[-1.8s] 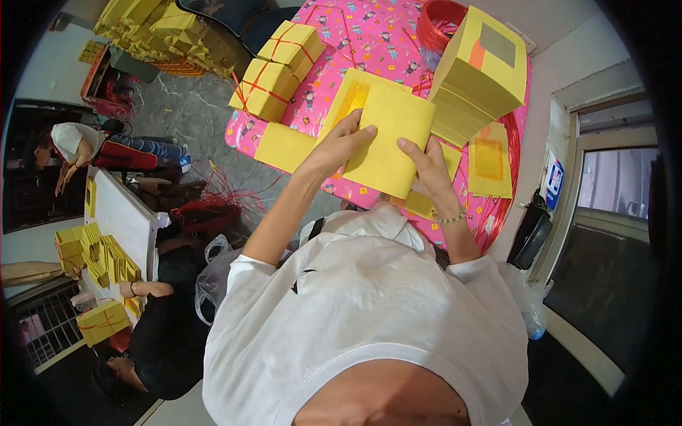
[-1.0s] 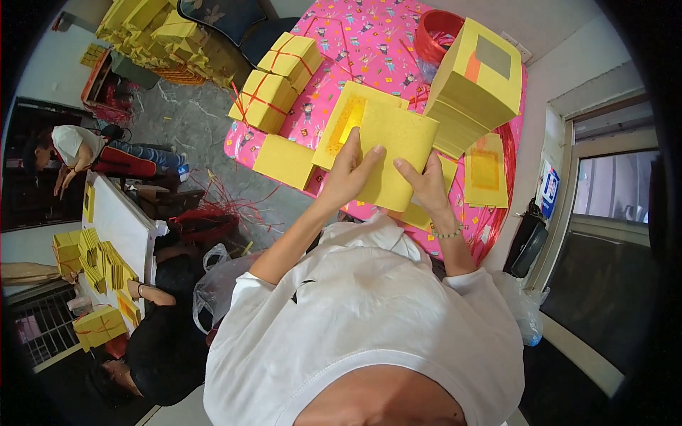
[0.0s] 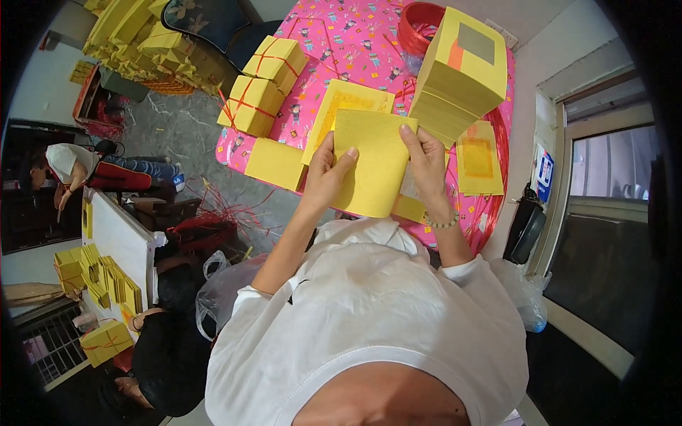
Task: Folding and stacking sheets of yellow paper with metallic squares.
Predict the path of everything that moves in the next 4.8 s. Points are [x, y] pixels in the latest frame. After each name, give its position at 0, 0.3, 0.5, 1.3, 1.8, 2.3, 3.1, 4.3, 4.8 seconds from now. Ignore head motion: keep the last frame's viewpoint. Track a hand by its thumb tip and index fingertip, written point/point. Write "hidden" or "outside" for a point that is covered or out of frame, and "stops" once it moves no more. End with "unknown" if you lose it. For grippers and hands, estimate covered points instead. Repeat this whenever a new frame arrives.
thin bunch of yellow gold-foil paper sheets: [371, 162] [365, 161] [365, 163] [341, 161] [283, 164] [254, 176] [271, 159] stops
thin bunch of yellow gold-foil paper sheets: [347, 101] [347, 101] [347, 101] [347, 101] [347, 101] [347, 101] [347, 101] [347, 101] [332, 119]
left hand: [356, 148]/[356, 131] [350, 148]/[349, 130] [350, 151]/[346, 127] [328, 148]/[323, 128] [295, 157]/[288, 142] [267, 187]/[266, 177] [278, 171]/[274, 167] [276, 161]/[256, 158] [333, 176]/[332, 163]
right hand: [406, 127]/[394, 129] [402, 134]/[391, 135] [388, 155]/[383, 151] [368, 172]/[364, 171] [351, 177]/[349, 178] [348, 189]/[344, 178] [370, 197]/[368, 189] [367, 181]/[371, 174] [366, 174]/[370, 171]

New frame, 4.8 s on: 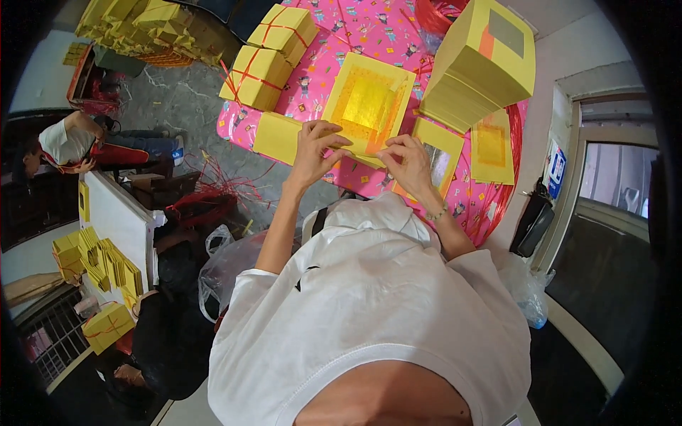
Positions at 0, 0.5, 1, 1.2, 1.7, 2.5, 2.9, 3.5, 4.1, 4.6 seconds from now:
thin bunch of yellow gold-foil paper sheets: [368, 104] [369, 105] [371, 99] [377, 91] [392, 127] [390, 139] [393, 138] [397, 140] [388, 133] [382, 126]
left hand: [347, 156]/[346, 143] [347, 155]/[346, 142] [346, 140]/[354, 127] [346, 125]/[354, 113] [370, 144]/[371, 130] [375, 141]/[371, 114] [379, 142]/[371, 108] [384, 132]/[379, 109] [377, 117]/[375, 98] [367, 106]/[371, 101]
right hand: [382, 156]/[385, 153] [381, 155]/[385, 153] [384, 146]/[389, 142] [390, 135]/[410, 110] [385, 158]/[391, 116] [391, 155]/[394, 124] [402, 141]/[403, 116] [406, 132]/[406, 114] [401, 116]/[397, 103] [399, 101]/[388, 97]

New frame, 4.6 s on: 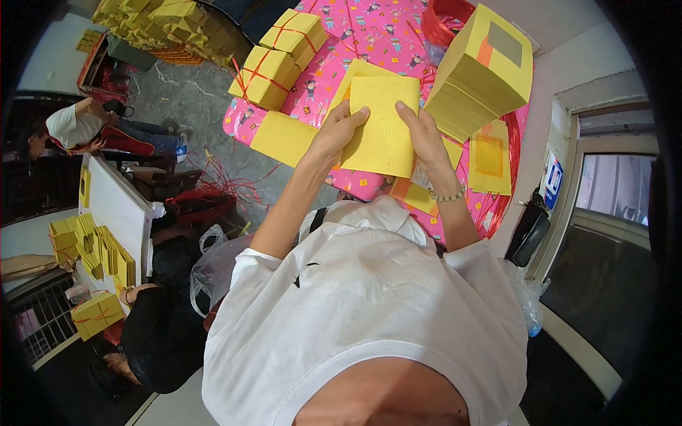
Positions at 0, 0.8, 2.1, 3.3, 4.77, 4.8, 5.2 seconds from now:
thin bunch of yellow gold-foil paper sheets: [382, 125] [381, 141] [276, 172] [274, 135] [290, 139] [290, 140] [278, 138]
left hand: [369, 108]/[372, 103] [362, 126]/[363, 108] [278, 180]/[271, 167] [285, 149]/[286, 147] [278, 147]/[275, 154] [277, 148]/[272, 155] [319, 146]/[312, 136]
right hand: [399, 104]/[389, 100] [410, 113]/[405, 106] [327, 181]/[328, 181] [302, 140]/[292, 121] [378, 168]/[382, 151] [378, 168]/[382, 150] [377, 164]/[381, 157]

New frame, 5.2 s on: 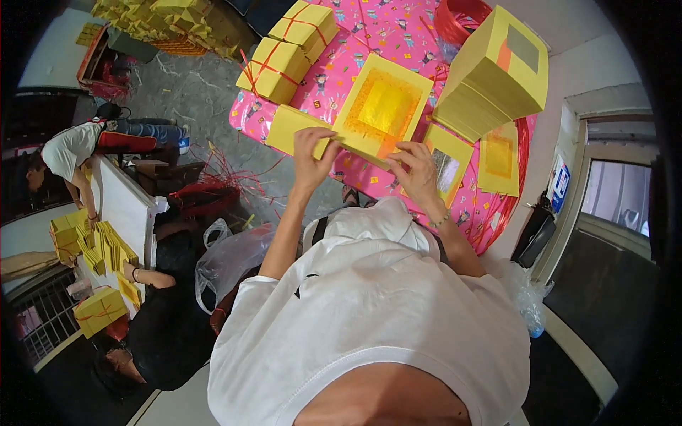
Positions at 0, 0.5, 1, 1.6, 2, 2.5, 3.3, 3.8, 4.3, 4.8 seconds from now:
thin bunch of yellow gold-foil paper sheets: [383, 109] [384, 106] [385, 105] [392, 102] [380, 105] [404, 136] [393, 121] [397, 119] stops
left hand: [332, 143]/[326, 132] [361, 152]/[362, 139] [363, 152]/[365, 136] [348, 109]/[350, 97] [338, 114]/[337, 100] [385, 132]/[386, 110] [382, 128]/[378, 106] [389, 120]/[381, 92] [387, 107]/[389, 99] [390, 109]/[391, 99]
right hand: [391, 163]/[395, 156] [392, 155]/[396, 152] [392, 152]/[396, 150] [423, 118]/[456, 95] [418, 112]/[435, 91] [424, 105]/[408, 90] [400, 141]/[408, 111] [401, 129]/[405, 106] [407, 124]/[403, 109] [407, 128]/[406, 110]

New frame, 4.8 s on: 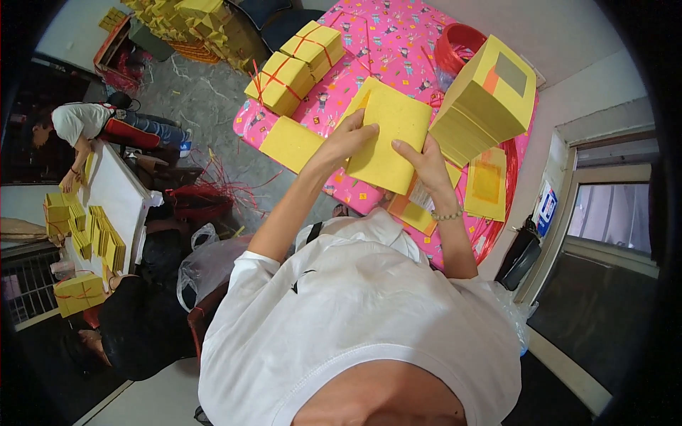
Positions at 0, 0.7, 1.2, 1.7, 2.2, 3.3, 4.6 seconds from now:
thin bunch of yellow gold-foil paper sheets: [389, 136] [395, 146] [384, 167] [357, 169] [315, 177] [284, 143] [286, 137]
left hand: [380, 125]/[382, 116] [378, 137]/[377, 118] [367, 152]/[367, 132] [346, 155]/[344, 133] [308, 172]/[303, 157] [284, 155]/[284, 153] [290, 153]/[285, 154]
right hand: [394, 143]/[396, 127] [414, 142]/[404, 135] [419, 140]/[410, 147] [383, 166]/[377, 168] [346, 185]/[343, 186] [308, 143]/[314, 134] [297, 146]/[296, 130]

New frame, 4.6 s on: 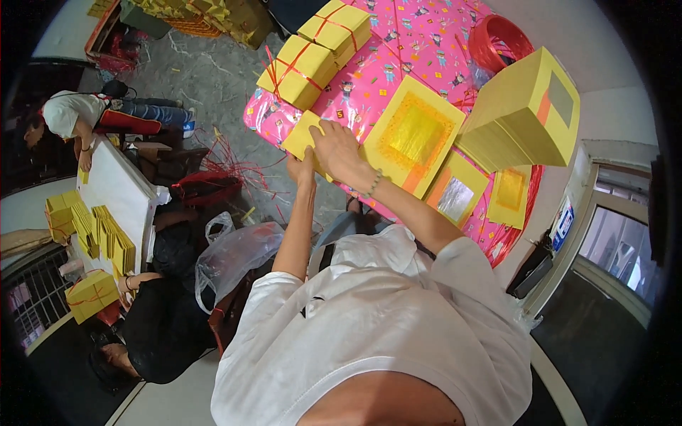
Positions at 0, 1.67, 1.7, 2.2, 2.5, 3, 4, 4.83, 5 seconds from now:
thin bunch of yellow gold-foil paper sheets: [311, 141] [329, 170] stops
thin bunch of yellow gold-foil paper sheets: [416, 133] [419, 134] [419, 135] [419, 135] [422, 135] [423, 144] [437, 162] stops
left hand: [309, 145]/[303, 145] [387, 178]/[387, 165] [387, 178]/[386, 165] [387, 178]/[388, 163] [390, 174]/[397, 159] [392, 147]/[398, 130] [412, 163]/[403, 142] [424, 144]/[418, 126] [426, 142]/[426, 125]
right hand: [322, 147]/[320, 128] [413, 182]/[418, 180] [413, 182]/[418, 179] [414, 180]/[419, 180] [416, 180]/[422, 179] [452, 158]/[476, 130] [425, 187]/[443, 149] [442, 166]/[443, 142] [445, 164]/[441, 143]

